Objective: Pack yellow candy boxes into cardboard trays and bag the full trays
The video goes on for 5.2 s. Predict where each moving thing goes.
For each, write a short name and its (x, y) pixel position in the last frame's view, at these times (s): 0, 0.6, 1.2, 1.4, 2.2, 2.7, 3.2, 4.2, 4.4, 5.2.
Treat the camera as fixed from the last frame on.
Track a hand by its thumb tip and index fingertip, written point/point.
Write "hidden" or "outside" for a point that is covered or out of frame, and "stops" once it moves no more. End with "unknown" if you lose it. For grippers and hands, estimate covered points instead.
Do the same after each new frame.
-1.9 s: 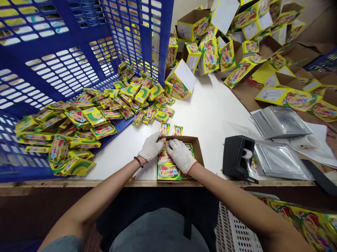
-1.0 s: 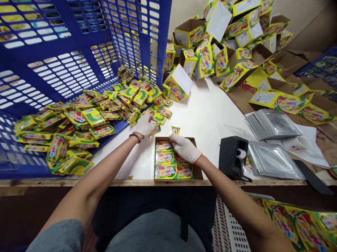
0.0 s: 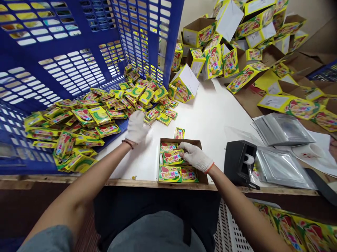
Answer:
yellow candy box: (180, 134) (180, 134) (180, 134) (180, 134) (180, 134) (180, 134) (180, 134) (183, 133) (180, 125) (175, 146)
yellow candy box: (143, 118) (177, 135) (171, 146) (171, 147) (169, 147) (169, 147) (169, 147) (169, 147) (169, 147) hidden
yellow candy box: (153, 115) (153, 115) (153, 115) (153, 115) (158, 114) (169, 175) stops
yellow candy box: hidden hidden hidden hidden hidden (151, 118) (153, 117) (169, 152) (171, 158) (171, 158)
left hand: (153, 126)/(149, 118) (172, 137)/(175, 133) (164, 145)/(169, 142) (169, 151)/(169, 153) (159, 123)/(154, 113) (152, 134)/(150, 127) (155, 120)/(155, 121) (186, 132)/(182, 131) (178, 124)/(180, 123) (169, 153)/(175, 145)
right hand: (180, 154)/(177, 151) (181, 138)/(185, 121) (179, 145)/(174, 145) (175, 148)/(172, 150) (178, 150)/(183, 138) (170, 170)/(169, 170) (175, 157)/(173, 146) (176, 152)/(172, 146) (190, 140)/(193, 131) (177, 152)/(177, 140)

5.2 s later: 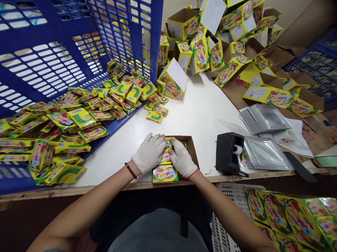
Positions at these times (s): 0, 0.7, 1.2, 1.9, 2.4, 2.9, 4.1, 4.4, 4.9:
brown cardboard tray: (175, 160) (166, 159) (163, 160) (155, 160) stops
yellow candy box: (167, 144) (158, 143) (143, 146) stops
yellow candy box: (165, 174) (154, 173) (146, 176) stops
yellow candy box: (165, 157) (158, 156) (145, 160) stops
yellow candy box: (154, 117) (154, 117) (154, 117) (154, 117) (149, 121) hidden (164, 174) (165, 170) (165, 170)
yellow candy box: (94, 134) (94, 134) (94, 134) (94, 134) (94, 134) (94, 134) (95, 137) (110, 134) (162, 154)
left hand: (162, 153)/(167, 144) (158, 152)/(159, 140) (149, 151)/(147, 143) (154, 161)/(155, 148) (159, 175)/(157, 161) (155, 185)/(155, 166) (100, 143)/(93, 136) (109, 139)/(104, 134) (127, 154)/(123, 139)

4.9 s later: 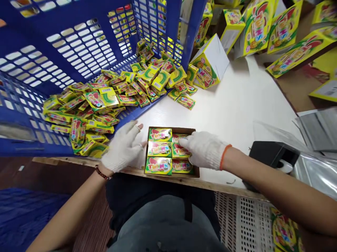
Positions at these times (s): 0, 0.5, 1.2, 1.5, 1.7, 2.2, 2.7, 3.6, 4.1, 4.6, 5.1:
yellow candy box: (182, 149) (181, 148) (182, 166) stops
yellow candy box: (109, 97) (109, 97) (105, 97) (99, 92) (156, 117) (181, 139) stops
yellow candy box: (186, 102) (186, 102) (186, 102) (186, 102) (186, 102) (186, 102) (186, 102) (186, 102) (186, 102) (185, 104) (192, 120)
yellow candy box: (97, 150) (97, 150) (97, 150) (97, 150) (97, 150) (97, 150) (97, 150) (97, 150) (97, 150) (97, 150) (105, 150)
left hand: (146, 142)/(143, 126) (169, 169)/(172, 154) (122, 116)/(118, 103) (116, 96)/(112, 101) (152, 118)/(152, 114) (168, 159)/(169, 144) (168, 159)/(169, 144) (168, 160)/(167, 144) (188, 153)/(189, 143) (190, 152)/(189, 149) (105, 150)/(102, 147)
right hand: (189, 154)/(184, 148) (185, 155)/(180, 148) (180, 153)/(177, 153) (178, 137)/(173, 138) (177, 129)/(169, 120) (186, 140)/(183, 138) (181, 145)/(180, 140) (180, 141)/(178, 141) (195, 134)/(190, 135) (188, 108)/(188, 108) (195, 120)/(188, 118)

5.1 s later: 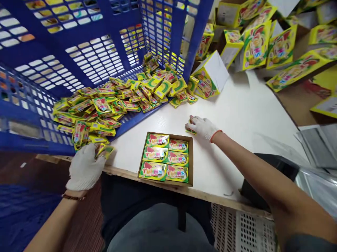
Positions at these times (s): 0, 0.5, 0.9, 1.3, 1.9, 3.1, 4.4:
yellow candy box: (192, 128) (187, 160) (178, 171) (178, 174) (178, 177) stops
yellow candy box: (104, 151) (158, 146) (157, 146) (159, 145) (160, 146) (180, 162) (182, 160)
yellow candy box: hidden hidden hidden hidden hidden (83, 131) (179, 137)
left hand: (104, 151)/(101, 148) (152, 149)/(148, 140) (150, 149)/(146, 141) (152, 148)/(148, 141) (155, 149)/(150, 141) (90, 134)/(83, 138) (170, 153)/(168, 138)
right hand: (194, 128)/(188, 126) (193, 168)/(189, 159) (182, 178)/(175, 166) (182, 176)/(177, 170) (181, 168)/(178, 165) (186, 159)/(182, 160) (186, 137)/(180, 122)

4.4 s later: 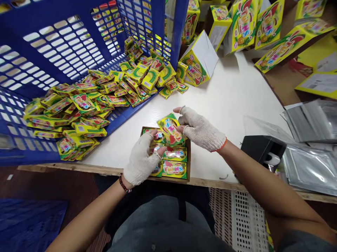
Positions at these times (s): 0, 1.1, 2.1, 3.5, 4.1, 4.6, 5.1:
yellow candy box: (171, 130) (177, 137) (178, 136) (176, 140) stops
yellow candy box: hidden hidden hidden hidden (156, 147) (169, 173) (168, 171)
yellow candy box: hidden hidden hidden hidden hidden (75, 143) (131, 145)
left hand: (163, 147)/(160, 132) (174, 148)/(179, 139) (178, 142)/(180, 140) (138, 148)/(144, 143) (153, 158)/(154, 153) (84, 141)/(76, 142) (123, 151)/(120, 140)
right hand: (179, 129)/(171, 115) (181, 132)/(177, 133) (189, 150)/(186, 131) (177, 147)/(173, 147) (163, 151)/(154, 141) (167, 168)/(166, 169) (161, 164)/(163, 163)

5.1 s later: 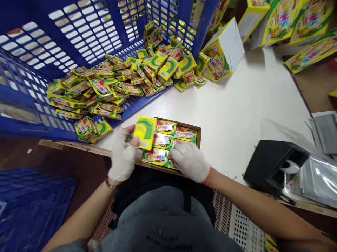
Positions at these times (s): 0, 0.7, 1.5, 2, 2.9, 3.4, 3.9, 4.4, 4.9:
yellow candy box: (144, 132) (181, 142) (181, 146) stops
yellow candy box: (86, 128) (86, 128) (86, 128) (103, 136) (176, 120) (181, 129) (184, 132) stops
yellow candy box: hidden hidden hidden hidden (161, 111) (163, 110) (163, 110) (164, 114) (157, 106)
yellow candy box: (102, 130) (102, 130) (102, 130) (113, 138) (112, 134) (112, 134) (112, 134) (112, 134) (113, 139)
left hand: (137, 137)/(133, 127) (176, 147)/(178, 138) (103, 131)/(93, 128) (110, 146)/(108, 128) (167, 122)/(164, 111) (171, 135)/(173, 125) (173, 132)/(175, 127) (159, 118)/(155, 113) (149, 110)/(148, 106)
right hand: (171, 154)/(172, 154) (182, 143)/(176, 123) (187, 146)/(182, 145) (186, 146)/(182, 147) (183, 122)/(179, 116) (184, 129)/(180, 124) (193, 125)/(188, 112) (187, 134)/(182, 128) (183, 126)/(184, 104)

